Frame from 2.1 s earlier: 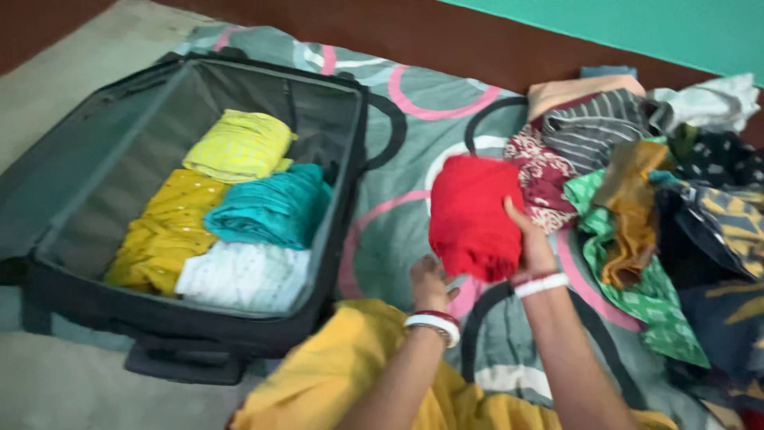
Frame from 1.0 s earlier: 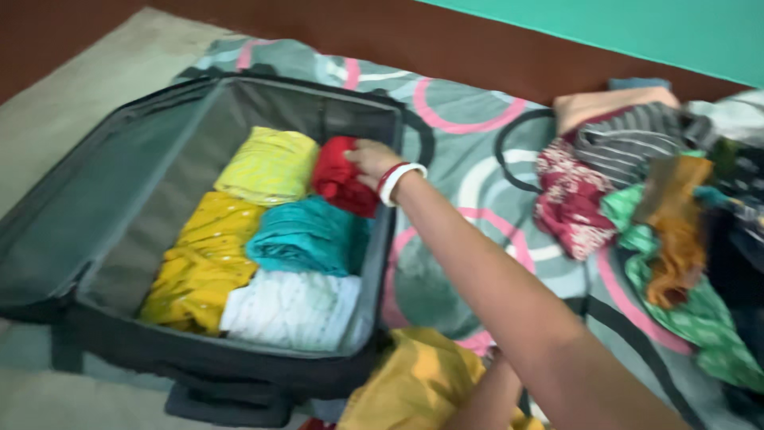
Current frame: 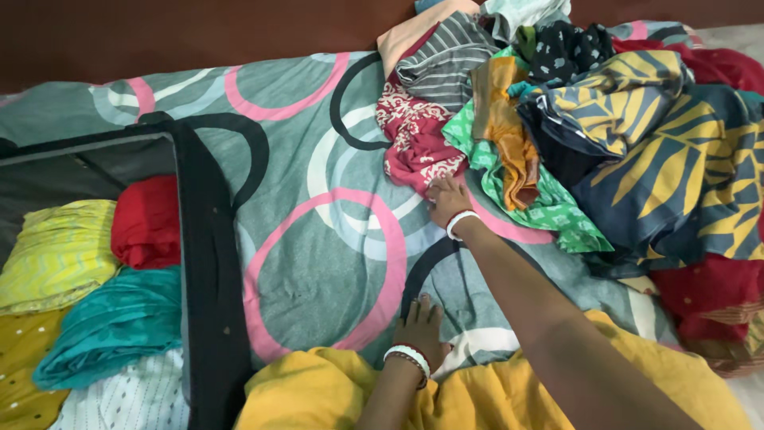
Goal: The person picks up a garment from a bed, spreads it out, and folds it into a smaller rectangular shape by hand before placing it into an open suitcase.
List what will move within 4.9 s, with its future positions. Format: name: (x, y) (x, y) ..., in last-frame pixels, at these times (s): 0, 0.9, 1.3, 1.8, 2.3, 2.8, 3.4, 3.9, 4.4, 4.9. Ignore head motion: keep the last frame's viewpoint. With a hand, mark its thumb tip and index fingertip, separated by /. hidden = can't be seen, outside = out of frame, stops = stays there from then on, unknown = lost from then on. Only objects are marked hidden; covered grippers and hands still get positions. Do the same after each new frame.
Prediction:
maroon garment with white floral print: (418, 143) (432, 219) (451, 234) (429, 238) (475, 270) (448, 272) (449, 277) (512, 232) (446, 279) (440, 286)
left hand: (449, 347)/(436, 304) (401, 266)/(397, 259) (449, 307)/(457, 310) (401, 270)/(417, 267) (467, 319)/(466, 326) (415, 259)/(412, 240) (444, 296)/(439, 284) (457, 277)/(449, 248) (380, 243)/(387, 251) (418, 270)/(401, 261)
right hand: (432, 210)/(427, 193) (419, 367)/(413, 375) (471, 199)/(496, 189) (431, 318)/(422, 288) (503, 202)/(505, 202) (485, 350)/(470, 349) (472, 225)/(495, 217) (564, 132)/(562, 121) (468, 336)/(455, 329) (463, 266)/(455, 242)

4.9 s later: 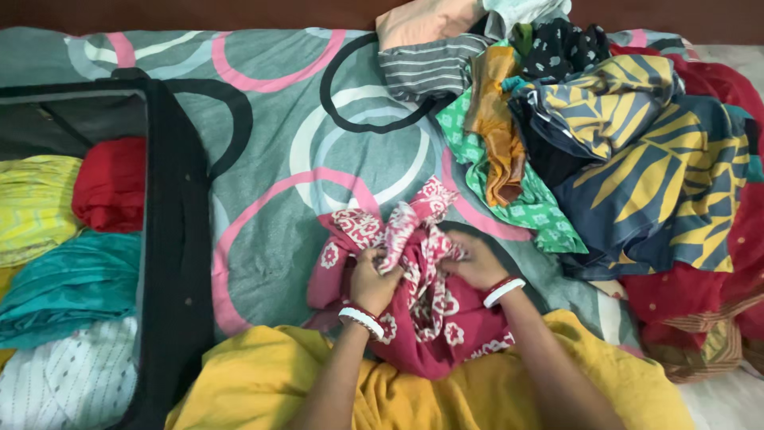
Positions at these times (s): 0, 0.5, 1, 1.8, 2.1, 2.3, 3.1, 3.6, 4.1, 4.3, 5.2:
maroon garment with white floral print: (418, 284) (445, 249) (470, 267) (470, 278) (458, 269) (457, 279) (465, 286) (459, 274) (466, 279) (462, 277) (473, 281)
left hand: (398, 266)/(382, 256) (349, 239)/(344, 232) (362, 246)/(367, 245) (374, 249)/(366, 241) (371, 254)/(373, 228) (378, 265)/(388, 252) (401, 264)/(401, 237) (367, 233)/(363, 231) (410, 252)/(416, 252) (416, 253)/(417, 246) (422, 278)/(430, 268)
right hand: (443, 266)/(438, 242) (543, 228)/(554, 201) (447, 235)/(443, 231) (453, 227)/(457, 217) (474, 235)/(473, 225) (426, 263)/(425, 257) (438, 285)/(424, 253) (554, 234)/(557, 230) (438, 265)/(431, 255) (437, 255)/(433, 243) (446, 274)/(446, 258)

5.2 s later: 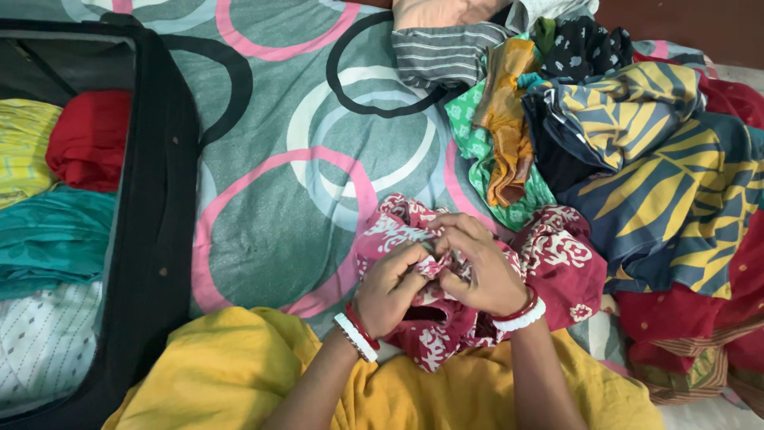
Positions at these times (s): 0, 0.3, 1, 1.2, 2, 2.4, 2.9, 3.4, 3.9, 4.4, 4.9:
maroon garment with white floral print: (472, 281) (467, 279) (482, 279) (462, 278) (459, 278) (463, 281) (463, 281) (461, 283) (461, 282) (459, 281) (456, 279)
left hand: (419, 274)/(428, 264) (408, 271)/(423, 268) (355, 274)/(376, 265) (368, 253)/(374, 246) (392, 258)/(366, 215) (421, 263)/(430, 250) (398, 230)/(397, 245) (420, 251)/(428, 254) (432, 262)/(435, 248) (397, 234)/(396, 222) (359, 214)/(358, 209)
right hand: (444, 271)/(446, 255) (441, 274)/(454, 263) (550, 256)/(554, 235) (517, 221)/(517, 215) (470, 226)/(465, 224) (444, 254)/(441, 236) (435, 271)/(435, 264) (444, 250)/(444, 241) (442, 246)/(444, 228) (427, 271)/(437, 256) (427, 270)/(443, 245)

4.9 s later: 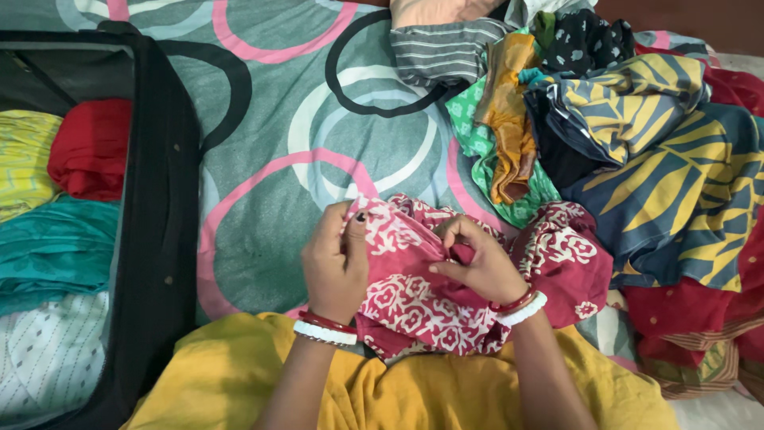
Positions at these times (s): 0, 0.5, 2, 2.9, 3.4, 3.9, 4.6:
maroon garment with white floral print: (460, 281) (453, 278) (454, 266) (457, 269) (463, 270) (466, 265) (519, 217)
left hand: (361, 216)/(360, 210) (348, 213)/(343, 203) (379, 246)/(377, 208) (393, 240)/(389, 231) (414, 268)/(399, 234) (426, 267)/(410, 230) (423, 195)/(409, 183)
right hand: (431, 271)/(446, 246) (440, 242)/(446, 234) (487, 204)/(487, 197) (462, 228)/(482, 172) (453, 229)/(459, 222) (496, 212)/(496, 204) (627, 55)/(630, 45)

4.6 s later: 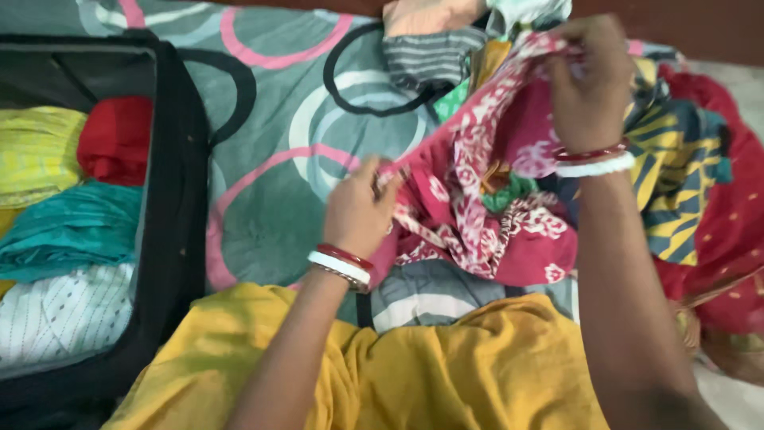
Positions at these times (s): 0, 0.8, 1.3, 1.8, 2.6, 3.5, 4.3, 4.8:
maroon garment with white floral print: (483, 191) (420, 265) (411, 256) (399, 252) (404, 208) (357, 248) (373, 212) (330, 221)
left hand: (401, 177)/(389, 168) (378, 247)/(359, 220) (331, 215)/(326, 199) (328, 222)/(293, 184) (242, 184)/(178, 144) (218, 194)/(169, 168) (174, 213)/(104, 202) (90, 234)/(7, 263)
right hand: (560, 49)/(560, 40) (451, 178)/(442, 164) (391, 267)/(390, 251) (356, 283)/(356, 266) (612, 192)/(609, 185) (458, 240)/(482, 198) (523, 204)/(533, 197) (497, 222)/(516, 207)

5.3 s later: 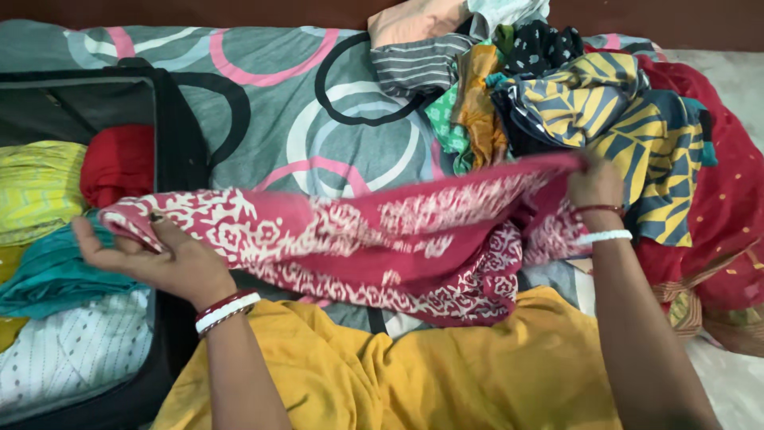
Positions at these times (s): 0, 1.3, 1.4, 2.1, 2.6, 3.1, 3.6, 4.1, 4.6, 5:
maroon garment with white floral print: (376, 236) (372, 251) (373, 252) (349, 223) (413, 235) (418, 234) (413, 240) (418, 246) (405, 243) (401, 238)
left hand: (165, 225)/(87, 224) (170, 219)/(150, 185) (175, 214)/(156, 183) (112, 214)/(36, 217) (373, 225)/(350, 179) (298, 246)/(271, 205) (283, 245)/(283, 234) (293, 252)/(268, 244) (285, 242)/(268, 244) (258, 253)/(237, 246)
right hand: (576, 176)/(571, 159) (436, 264)/(443, 259) (412, 269)/(416, 247) (371, 262)/(366, 232) (414, 218)/(390, 227) (417, 218)/(413, 198) (429, 210)/(429, 196) (429, 211)/(428, 230) (412, 224)/(412, 220) (412, 218)/(411, 219)

